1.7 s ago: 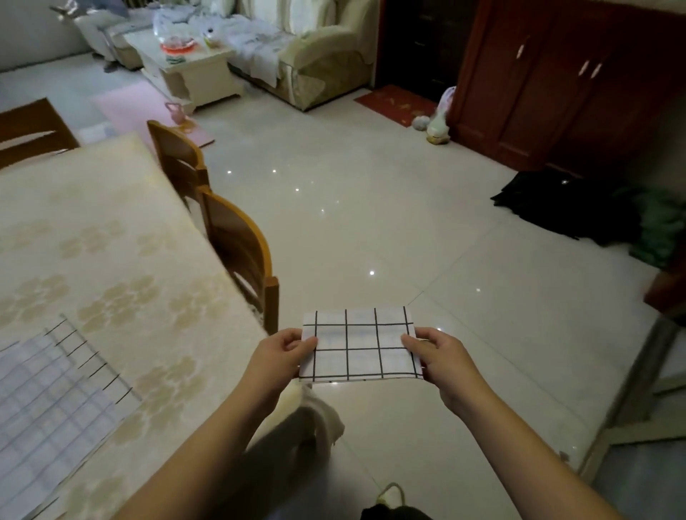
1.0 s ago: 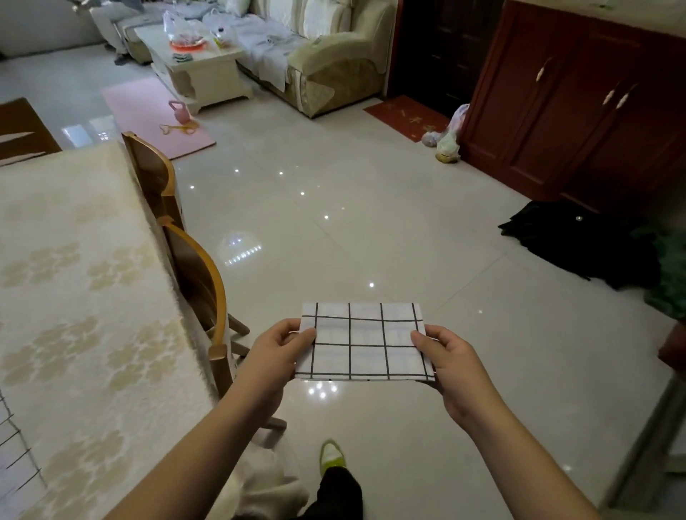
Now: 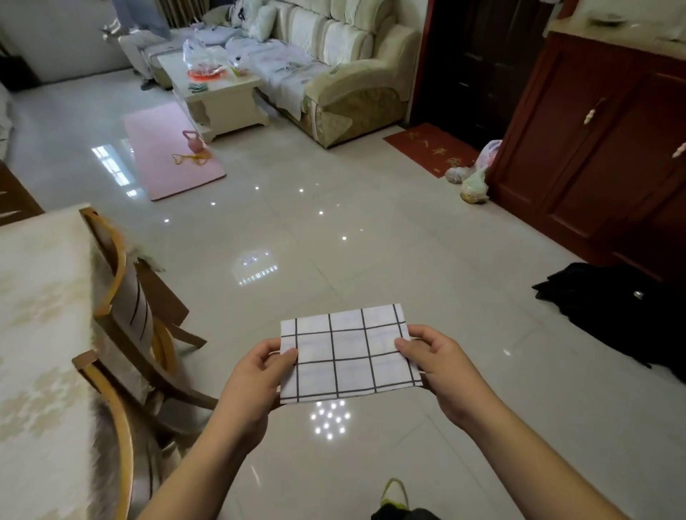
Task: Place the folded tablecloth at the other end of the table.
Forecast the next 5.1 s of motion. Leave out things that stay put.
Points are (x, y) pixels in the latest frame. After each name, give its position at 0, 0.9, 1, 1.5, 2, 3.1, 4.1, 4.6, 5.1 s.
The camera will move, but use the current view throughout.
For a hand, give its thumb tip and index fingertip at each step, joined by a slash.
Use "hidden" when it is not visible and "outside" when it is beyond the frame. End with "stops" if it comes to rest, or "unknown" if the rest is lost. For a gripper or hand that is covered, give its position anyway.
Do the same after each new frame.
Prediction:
small folded white grid tablecloth: (347, 353) (194, 241) (182, 234) (170, 192) (163, 141) (91, 97) outside outside outside
left hand: (294, 352)/(302, 349) (149, 244)/(141, 244) (140, 242)/(130, 237) (127, 201)/(124, 199) (126, 141)/(122, 141) (66, 104)/(58, 99) outside outside outside
right hand: (394, 338)/(392, 329) (230, 224)/(232, 217) (217, 218)/(218, 211) (197, 176)/(196, 172) (189, 134)/(187, 130) (111, 88)/(111, 86) (10, 68)/(9, 69) outside outside

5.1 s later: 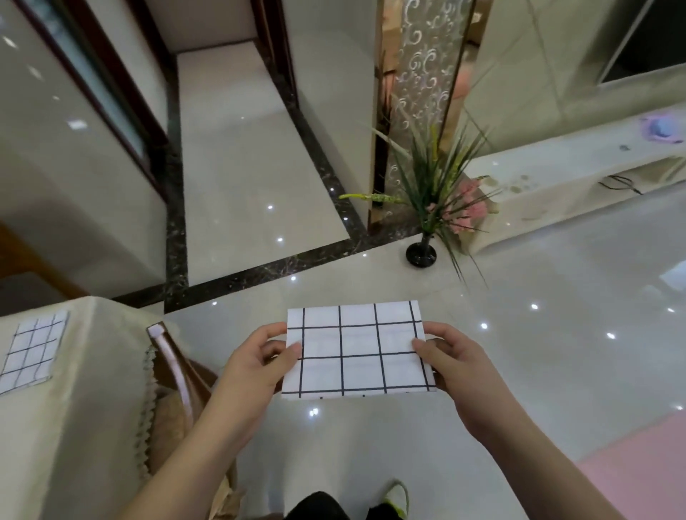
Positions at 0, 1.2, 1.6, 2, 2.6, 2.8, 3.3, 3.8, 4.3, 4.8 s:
small folded white grid tablecloth: (357, 348) (194, 197) (171, 165) (116, 189) (22, 260) (13, 283) (21, 335) (28, 344) (23, 343) (33, 350)
left hand: (297, 348)/(295, 327) (154, 211)/(149, 201) (138, 184)/(130, 179) (88, 216)/(78, 215) outside outside (4, 372)/outside (18, 379)/outside (7, 355)/outside (33, 359)/outside
right hand: (414, 341)/(409, 328) (227, 181)/(224, 174) (196, 148)/(192, 143) (135, 167)/(131, 166) (44, 236)/(37, 239) (30, 257)/(25, 261) (30, 310)/(36, 306) (31, 321)/(41, 315) (13, 337)/(8, 344) (31, 344)/(13, 345)

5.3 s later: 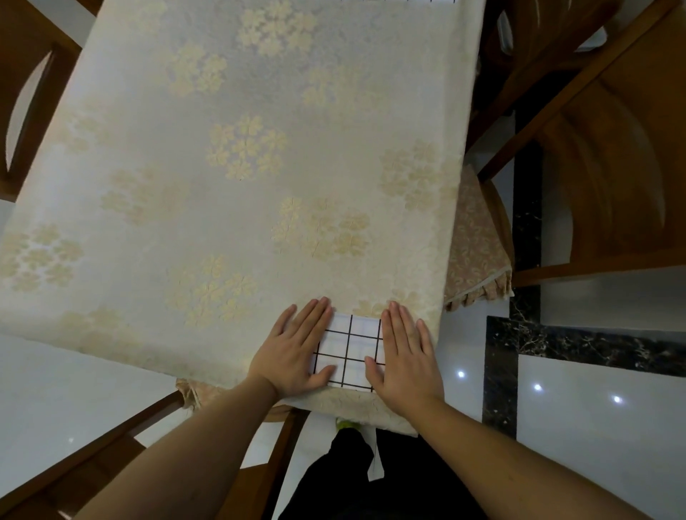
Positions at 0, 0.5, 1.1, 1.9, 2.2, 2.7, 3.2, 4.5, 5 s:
left hand: (335, 361)/(326, 306) (335, 360)/(327, 306) (358, 390)/(355, 338) outside/(306, 458) outside outside outside outside outside
right hand: (369, 354)/(391, 312) (369, 356)/(390, 313) (397, 387)/(418, 349) outside/(395, 497) outside outside outside outside outside

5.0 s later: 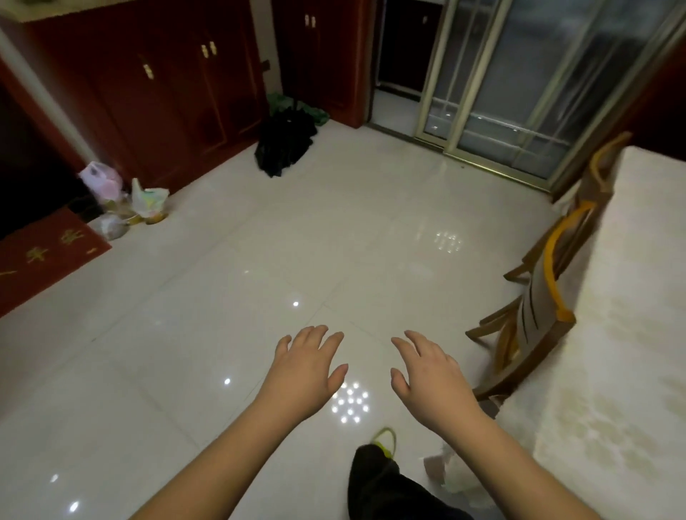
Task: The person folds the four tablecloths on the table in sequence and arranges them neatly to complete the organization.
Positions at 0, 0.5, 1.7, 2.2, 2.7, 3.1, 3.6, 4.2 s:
left hand: (345, 361)/(340, 332) (420, 244)/(407, 240) (470, 129)/(466, 132) (523, 110)/(516, 114) (536, 95)/(529, 102) (561, 57)/(560, 68) (601, 69)/(597, 79) (667, 68)/(666, 79)
right hand: (391, 362)/(393, 329) (455, 252)/(459, 239) (489, 129)/(495, 125) (535, 118)/(539, 120) (552, 101)/(552, 112) (561, 88)/(570, 87) (611, 76)/(618, 79) (670, 77)/(680, 83)

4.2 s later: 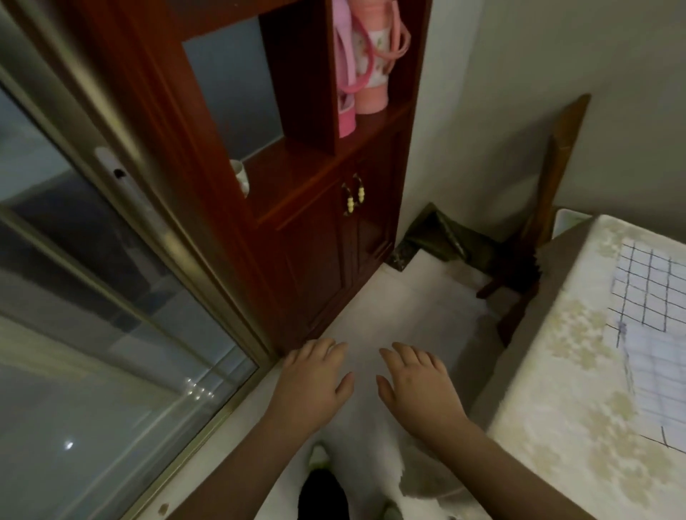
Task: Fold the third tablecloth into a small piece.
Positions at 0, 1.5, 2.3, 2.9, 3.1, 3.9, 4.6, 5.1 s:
larger white grid tablecloth: (657, 388) (657, 388) (657, 388) (657, 388) outside outside outside outside
left hand: (352, 371)/(345, 347) (567, 259)/(571, 262) (649, 299)/(671, 312) outside outside outside outside outside
right hand: (376, 372)/(380, 341) (565, 292)/(582, 298) (658, 322)/outside (615, 366)/(641, 401) (620, 363)/(638, 400) (671, 277)/outside (663, 329)/(682, 363) (669, 339)/outside

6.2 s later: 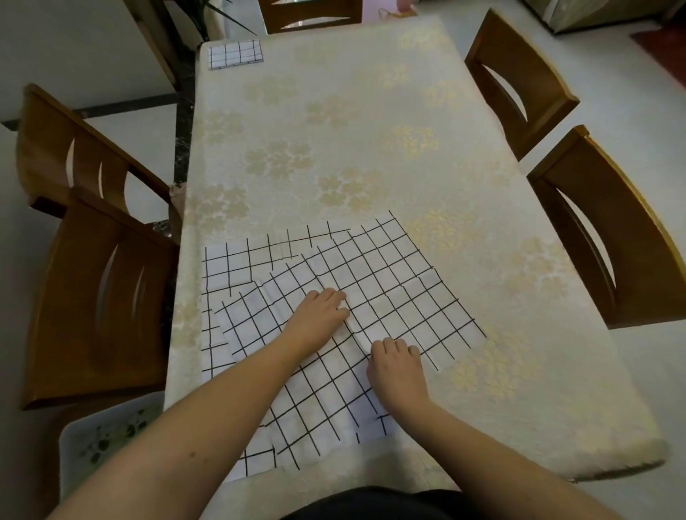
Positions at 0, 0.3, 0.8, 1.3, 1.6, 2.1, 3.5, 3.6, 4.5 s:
larger white grid tablecloth: (345, 330) (356, 331) (357, 323) (347, 292) (343, 304) (347, 342) stops
left hand: (315, 337)/(331, 324) (310, 326)/(326, 317) (291, 290)/(297, 295) (244, 275)/(264, 271) (250, 351)/(261, 348) (258, 416)/(263, 405) (241, 381)/(243, 379) (239, 380)/(241, 378) (236, 396)/(247, 399)
right hand: (380, 377)/(380, 370) (393, 353)/(395, 355) (429, 322)/(417, 306) (464, 295)/(458, 289) (454, 355)/(444, 351) (423, 408)/(411, 388) (376, 401)/(385, 368) (375, 401)/(383, 368) (369, 413)/(372, 376)

